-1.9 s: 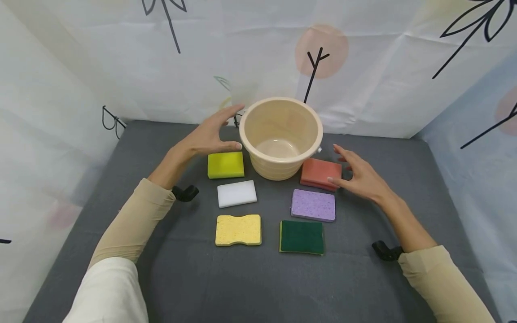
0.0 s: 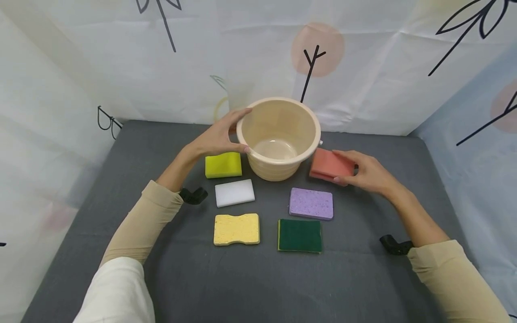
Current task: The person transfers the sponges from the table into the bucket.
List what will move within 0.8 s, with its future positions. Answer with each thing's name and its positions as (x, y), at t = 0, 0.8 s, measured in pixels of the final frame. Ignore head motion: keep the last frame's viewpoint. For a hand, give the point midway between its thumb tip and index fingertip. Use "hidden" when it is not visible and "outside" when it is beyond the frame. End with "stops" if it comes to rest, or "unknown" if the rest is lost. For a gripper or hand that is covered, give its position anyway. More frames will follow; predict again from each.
red sponge: (332, 166) (345, 152)
right hand: (335, 165) (350, 151)

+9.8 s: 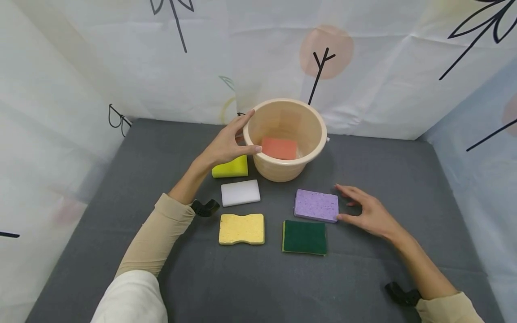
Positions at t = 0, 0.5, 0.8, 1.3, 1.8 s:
purple sponge: (317, 205) (317, 205) (317, 206) (320, 202) (327, 194)
right hand: (336, 202) (327, 206) (324, 206) (327, 205) (334, 196)

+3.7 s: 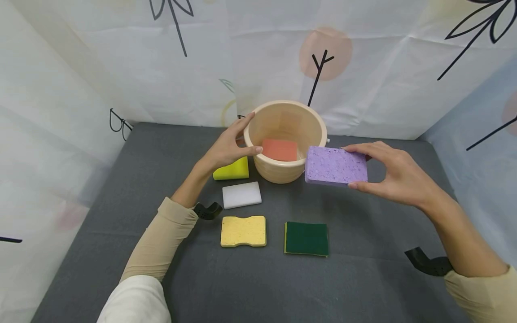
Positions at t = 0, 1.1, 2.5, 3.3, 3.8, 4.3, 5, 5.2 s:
purple sponge: (336, 167) (310, 132) (282, 141) (280, 160) stops
right hand: (348, 169) (320, 136) (288, 142) (290, 142) (302, 149) (315, 181) (319, 215) (316, 222)

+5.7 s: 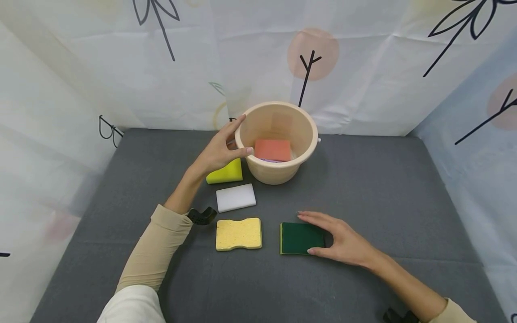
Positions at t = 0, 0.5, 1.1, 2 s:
green-topped scouring sponge: (302, 239) (302, 239) (303, 229) (299, 183)
right hand: (302, 235) (296, 243) (297, 232) (296, 185)

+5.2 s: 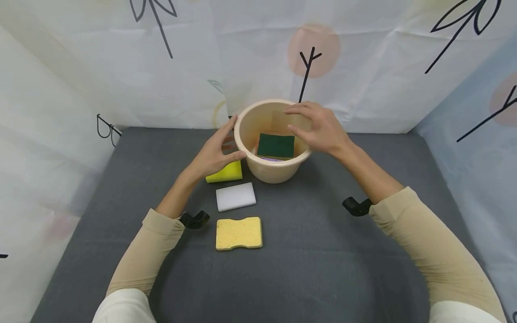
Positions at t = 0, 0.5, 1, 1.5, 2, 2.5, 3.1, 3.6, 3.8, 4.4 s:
neon yellow rectangular sponge: (224, 170) (224, 170) (224, 170) (224, 170) (225, 168) (225, 165) (218, 151) (210, 132) (208, 126) (227, 111)
left hand: (240, 133) (226, 149) (216, 160) (216, 166) (220, 169) (218, 166) (209, 152) (199, 133) (198, 129) (215, 114)
right hand: (286, 120) (306, 113) (310, 124) (310, 129) stops

